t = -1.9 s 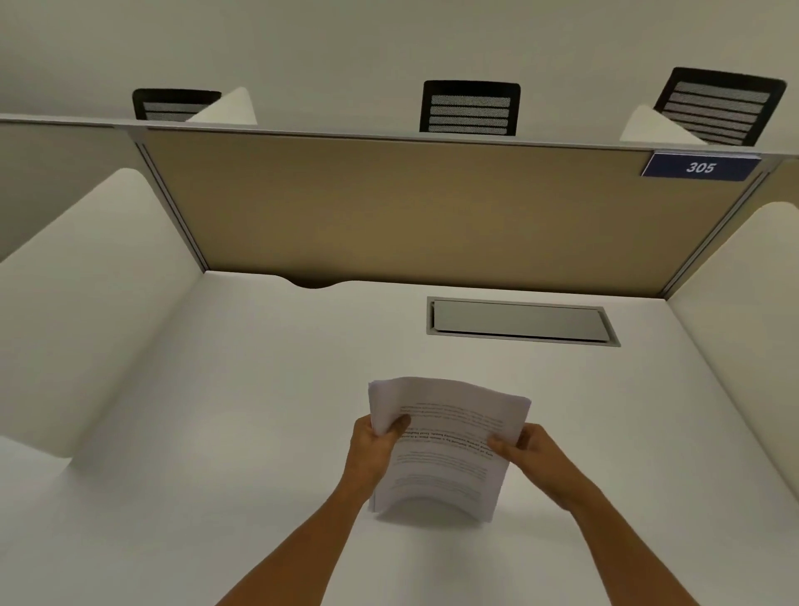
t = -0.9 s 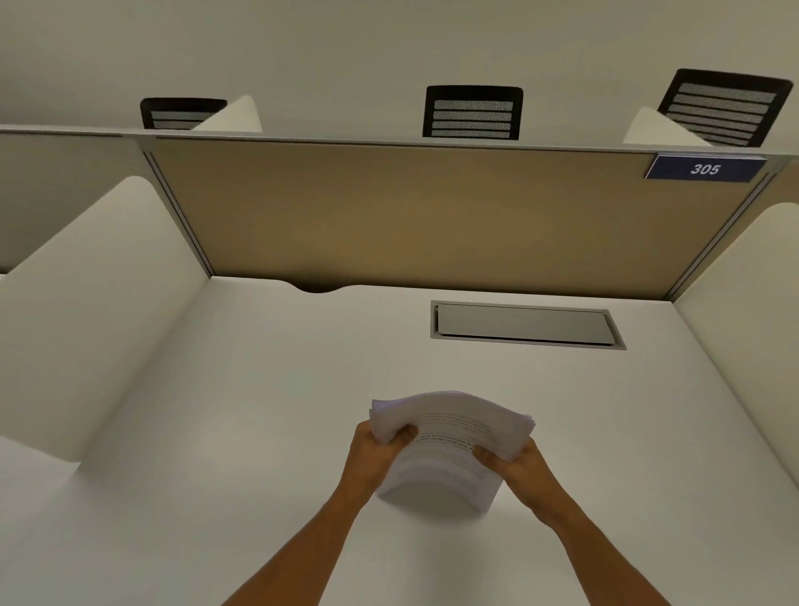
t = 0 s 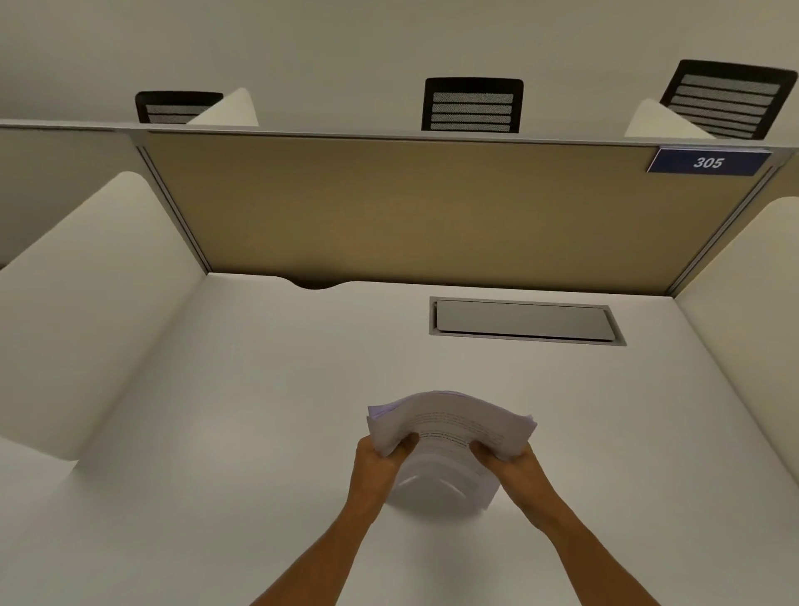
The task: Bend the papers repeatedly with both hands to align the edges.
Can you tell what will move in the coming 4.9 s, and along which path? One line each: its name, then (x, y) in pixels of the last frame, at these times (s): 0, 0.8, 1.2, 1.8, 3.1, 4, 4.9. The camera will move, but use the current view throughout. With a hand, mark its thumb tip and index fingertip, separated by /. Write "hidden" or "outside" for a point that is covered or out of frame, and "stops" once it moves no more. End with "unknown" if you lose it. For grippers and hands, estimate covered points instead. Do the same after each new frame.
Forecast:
stack of printed white papers: (444, 445) (439, 448) (453, 438) (441, 451) (436, 438) stops
left hand: (414, 434)/(409, 427) (402, 441)/(401, 430) (419, 409)/(406, 345) (389, 420)/(391, 420) (387, 459)/(379, 446) (387, 459)/(377, 446) (382, 466)/(375, 447)
right hand: (469, 441)/(468, 419) (472, 442)/(466, 437) (474, 421)/(472, 430) (509, 451)/(506, 456) (486, 464)/(480, 458) stops

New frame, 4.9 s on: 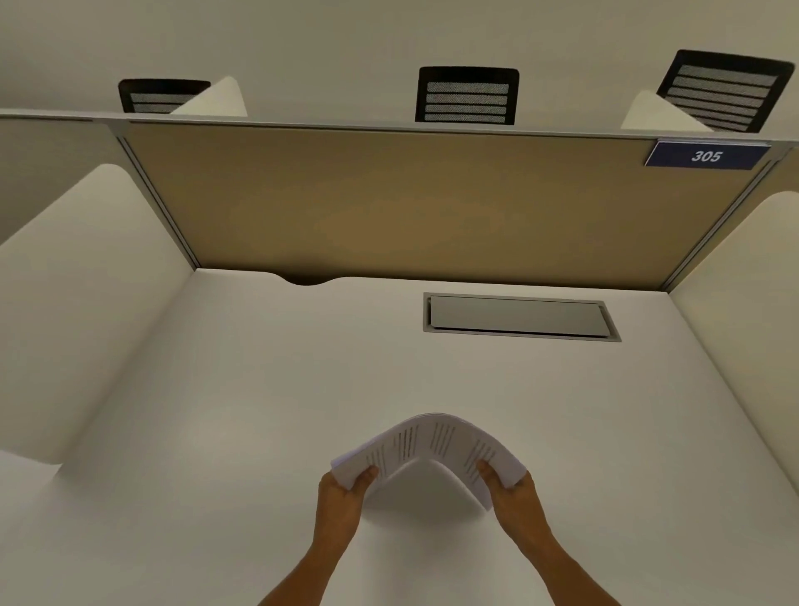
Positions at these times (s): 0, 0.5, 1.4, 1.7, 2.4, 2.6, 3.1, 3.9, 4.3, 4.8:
stack of printed white papers: (428, 440) (420, 450) (423, 498) (421, 502) (423, 420) (418, 432) (416, 436) stops
left hand: (374, 469)/(367, 450) (368, 462)/(363, 449) (371, 437)/(346, 389) (422, 450)/(422, 421) (382, 401)/(387, 395) (377, 416)/(381, 409) (382, 409)/(381, 400) (388, 398)/(381, 397) (350, 374)/(368, 408) (357, 378)/(370, 403)
right hand: (480, 465)/(477, 457) (481, 450)/(479, 456) (472, 464)/(463, 446) (459, 453)/(450, 438) (471, 391)/(456, 387) (465, 407)/(449, 406) (459, 412)/(445, 409) (462, 415)/(455, 403) stops

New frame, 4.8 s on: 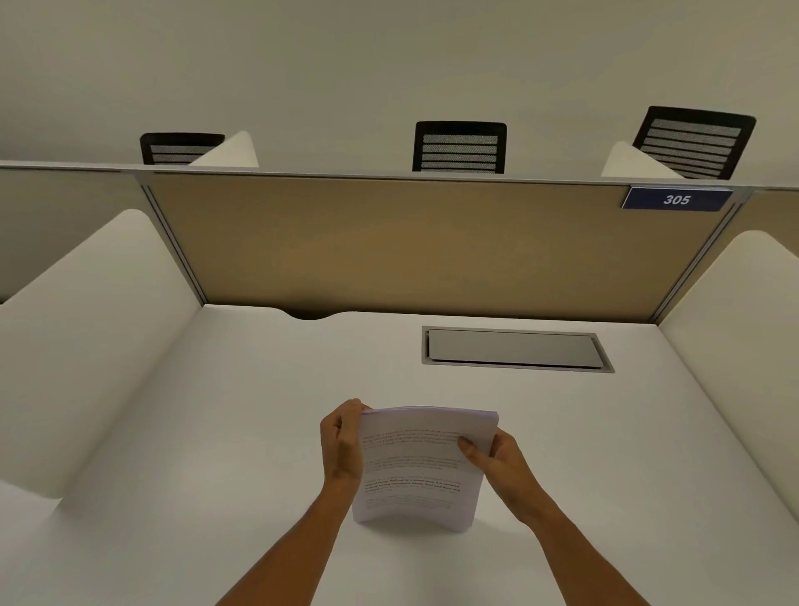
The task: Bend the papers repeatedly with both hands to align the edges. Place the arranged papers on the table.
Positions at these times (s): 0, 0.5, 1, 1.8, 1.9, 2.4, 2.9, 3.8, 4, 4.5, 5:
stack of printed white papers: (418, 466) (418, 462) (408, 477) (344, 450) (335, 445) (319, 424) (327, 442) (328, 443) (329, 461) (329, 470) (330, 470)
left hand: (359, 405)/(371, 428) (376, 450)/(381, 442) (361, 466)/(365, 459) (296, 461)/(296, 455) (290, 457)/(289, 451) (266, 439)/(271, 425) (273, 464)/(277, 439) (278, 482)/(286, 471) (281, 495)/(281, 479) (278, 510)/(272, 494) (272, 501)/(276, 502)
right hand: (458, 436)/(451, 424) (457, 457)/(449, 445) (456, 476)/(454, 460) (393, 450)/(388, 445) (387, 449)/(382, 441) (366, 437)/(356, 419) (368, 465)/(358, 440) (372, 478)/(379, 459) (374, 490)/(382, 471) (375, 512)/(385, 496) (381, 508)/(387, 497)

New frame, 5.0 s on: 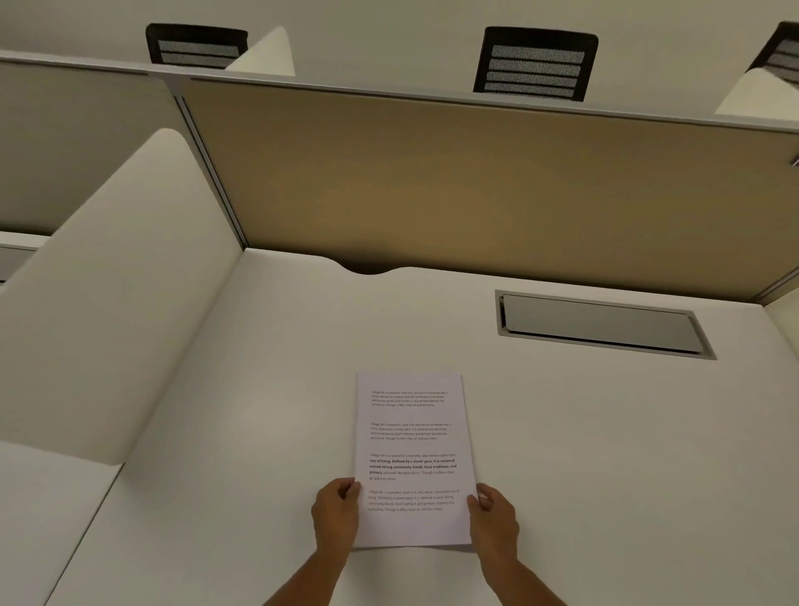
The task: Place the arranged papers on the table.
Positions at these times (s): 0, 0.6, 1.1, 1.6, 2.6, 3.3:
stack of printed white papers: (413, 456) (412, 453) (394, 427) (374, 414) (264, 313) (272, 310)
left hand: (354, 488)/(357, 487) (354, 482)/(358, 461) (339, 454)/(340, 448) (320, 437)/(315, 430) (214, 332)/(219, 326) (225, 328)/(223, 325)
right hand: (474, 503)/(476, 489) (472, 493)/(475, 473) (453, 463)/(451, 449) (432, 450)/(426, 437) (304, 342)/(297, 331) (312, 347)/(304, 343)

